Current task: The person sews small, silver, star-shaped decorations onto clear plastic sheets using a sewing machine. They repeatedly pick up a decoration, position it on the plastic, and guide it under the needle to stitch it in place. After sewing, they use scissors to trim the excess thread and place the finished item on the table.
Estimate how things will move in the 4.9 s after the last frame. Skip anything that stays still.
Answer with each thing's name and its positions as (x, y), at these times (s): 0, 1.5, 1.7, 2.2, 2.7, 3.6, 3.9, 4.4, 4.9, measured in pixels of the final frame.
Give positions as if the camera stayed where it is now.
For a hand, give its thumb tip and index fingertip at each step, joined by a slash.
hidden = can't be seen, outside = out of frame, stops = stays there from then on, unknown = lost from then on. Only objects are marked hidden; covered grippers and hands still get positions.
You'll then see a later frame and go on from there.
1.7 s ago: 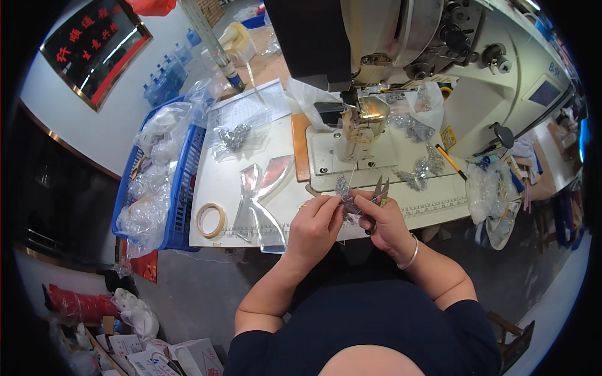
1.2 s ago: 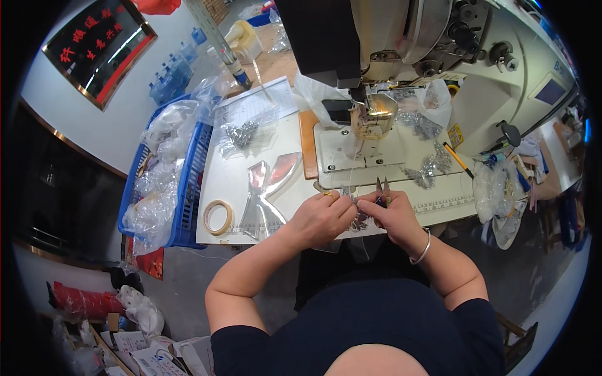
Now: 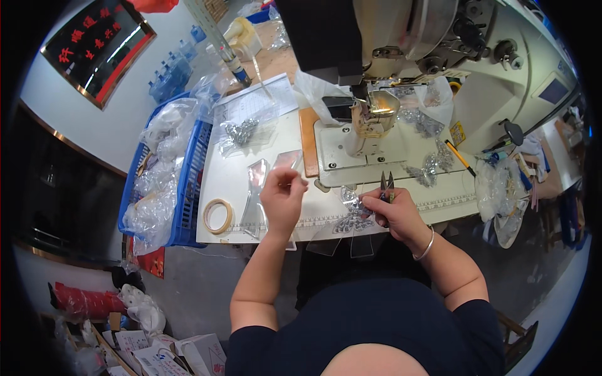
silver butterfly decoration on clear plastic: (356, 211) (348, 200) (349, 204) (356, 209) (353, 210) (351, 210) (351, 211) (349, 205) (348, 210)
thread snips: (386, 192) (388, 215) (364, 222) (378, 206) (374, 198) (371, 195) (371, 194) (361, 219) (364, 217)
left hand: (300, 176)/(299, 174) (346, 212)/(341, 207) (349, 217)/(343, 209) (349, 221)/(349, 212) (344, 220)/(345, 212) stops
right hand: (366, 200)/(361, 202) (373, 208)/(374, 198) (363, 218)/(359, 202) (371, 204)/(375, 194) (361, 211)/(364, 198) (359, 213)/(361, 205) (359, 214)/(358, 203) (363, 211)/(360, 204) (360, 216)/(357, 202)

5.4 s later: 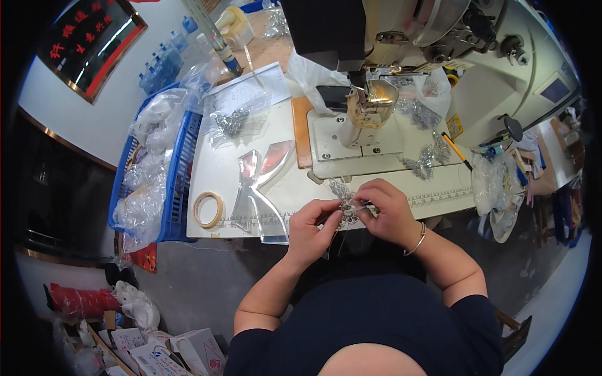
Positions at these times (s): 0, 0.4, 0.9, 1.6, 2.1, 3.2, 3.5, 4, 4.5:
thread snips: (369, 208) (350, 224) (375, 188) (377, 191) (375, 188) (372, 187) (372, 190) (377, 186) (375, 181)
left hand: (337, 215)/(339, 205) (338, 219)/(342, 207) (336, 212)/(333, 201) (339, 215)/(326, 195) (335, 206)/(323, 176) (340, 211)/(333, 200) (335, 209)/(329, 190) (334, 208)/(317, 179) (330, 205)/(319, 180)
right hand: (359, 210)/(362, 199) (357, 216)/(358, 210) (354, 201)/(353, 190) (355, 203)/(356, 194) (358, 199)/(350, 185) (356, 197)/(348, 190) (356, 200)/(351, 191) (353, 198)/(355, 192) (353, 196)/(356, 189)

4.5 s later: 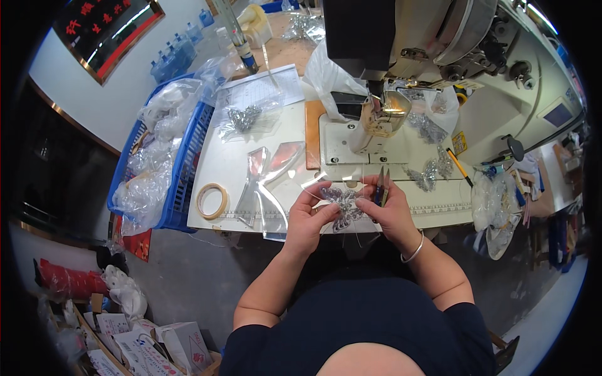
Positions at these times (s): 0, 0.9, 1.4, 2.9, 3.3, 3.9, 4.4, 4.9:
silver butterfly decoration on clear plastic: (345, 205) (335, 188) (342, 194) (340, 200) (340, 201) (339, 202) stops
thread snips: (381, 188) (389, 175) (373, 174) (374, 166) (370, 179) (368, 185) (366, 184) (363, 185)
left hand: (336, 207)/(327, 183) (324, 197)/(314, 171) (332, 201)/(326, 177) (330, 210)/(323, 181) (331, 211)/(323, 182) (337, 211)/(322, 184) stops
right hand: (359, 200)/(362, 194) (364, 189)/(364, 168) (370, 198)/(356, 175) (372, 189)/(355, 161) (367, 202)/(354, 172) (366, 201)/(354, 182) (362, 200)/(353, 183) (360, 202)/(351, 185)

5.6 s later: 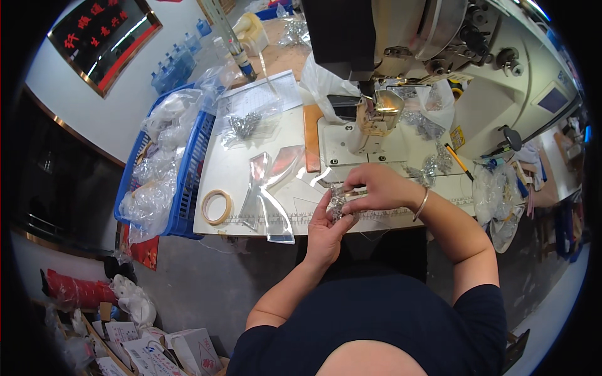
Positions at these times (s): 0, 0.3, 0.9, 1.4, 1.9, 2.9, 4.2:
silver butterfly decoration on clear plastic: (337, 204) (342, 205) (330, 211) (329, 207) (340, 211) (339, 207) (369, 196)
thread snips: (357, 191) (355, 193) (368, 181) (379, 171) (350, 190) (349, 188) (398, 181)
left hand: (348, 218)/(331, 190) (345, 216)/(336, 193) (324, 217)/(314, 197) (325, 213)/(311, 194) (340, 216)/(330, 193) (336, 213)/(332, 195) (362, 203)/(374, 154)
right hand: (349, 209)/(351, 190) (347, 210)/(355, 198) (363, 182)/(358, 179) (373, 190)/(371, 184) (337, 204)/(337, 191) (337, 196)/(341, 190) (378, 191)/(378, 193)

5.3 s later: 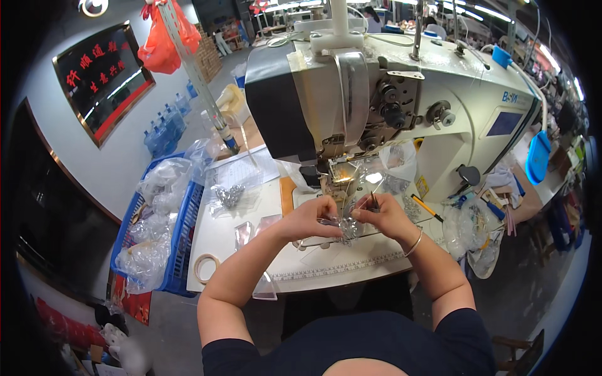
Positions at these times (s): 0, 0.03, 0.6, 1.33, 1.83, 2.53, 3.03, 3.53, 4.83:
silver butterfly decoration on clear plastic: (347, 227) (347, 226) (337, 250) (328, 264) (325, 261) (320, 259) (312, 252) (312, 253) (316, 263)
thread snips: (373, 204) (372, 203) (353, 228) (356, 249) (347, 241) (345, 241) (356, 246) (351, 251) (346, 247)
left hand: (340, 234)/(334, 222) (341, 232)/(337, 219) (335, 248)/(336, 244) (329, 263)/(328, 262) (320, 258)/(323, 255) (316, 258)/(317, 254) (310, 259)/(307, 246) (315, 262)/(308, 247) (318, 268)/(310, 252)
right hand: (353, 215)/(355, 214) (353, 214)/(355, 213) (343, 240)/(347, 232) (335, 262)/(335, 258) (329, 252)/(330, 250) (327, 251)/(325, 245) (338, 256)/(339, 249) (336, 257)/(335, 254) (329, 260)/(330, 241)

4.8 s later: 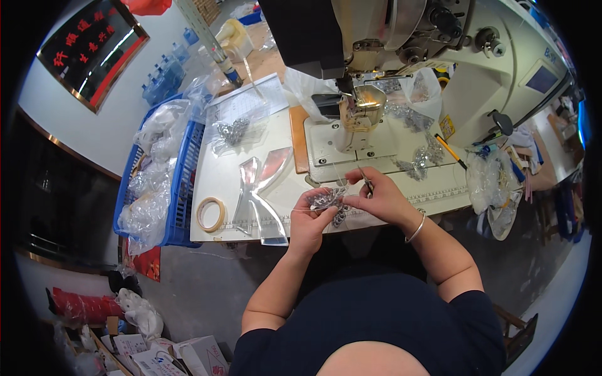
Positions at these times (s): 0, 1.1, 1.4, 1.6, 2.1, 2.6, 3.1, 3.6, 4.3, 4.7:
silver butterfly decoration on clear plastic: (332, 203) (339, 202) (335, 175) (326, 176) (300, 196) (315, 201) (315, 204) (315, 200) (314, 200) (316, 188)
thread snips: (367, 185) (365, 186) (363, 185) (356, 189) (325, 241) (371, 192) (370, 191) (370, 192) (370, 193) (357, 206)
left hand: (334, 209)/(326, 190) (321, 195)/(327, 177) (322, 227)/(319, 227) (330, 231)/(313, 219) (298, 206)/(295, 180) (298, 207)/(292, 181) (298, 210)/(294, 185) (316, 214)/(296, 185) (312, 212)/(296, 186) (319, 200)/(313, 177)
right hand: (348, 199)/(349, 178) (348, 195)/(350, 194) (348, 178)/(351, 175) (339, 181)/(343, 176) (316, 228)/(303, 217) (369, 176)/(345, 175) (352, 186)/(341, 176) (354, 185)/(345, 176) (353, 187)/(346, 175) (333, 216)/(328, 194)

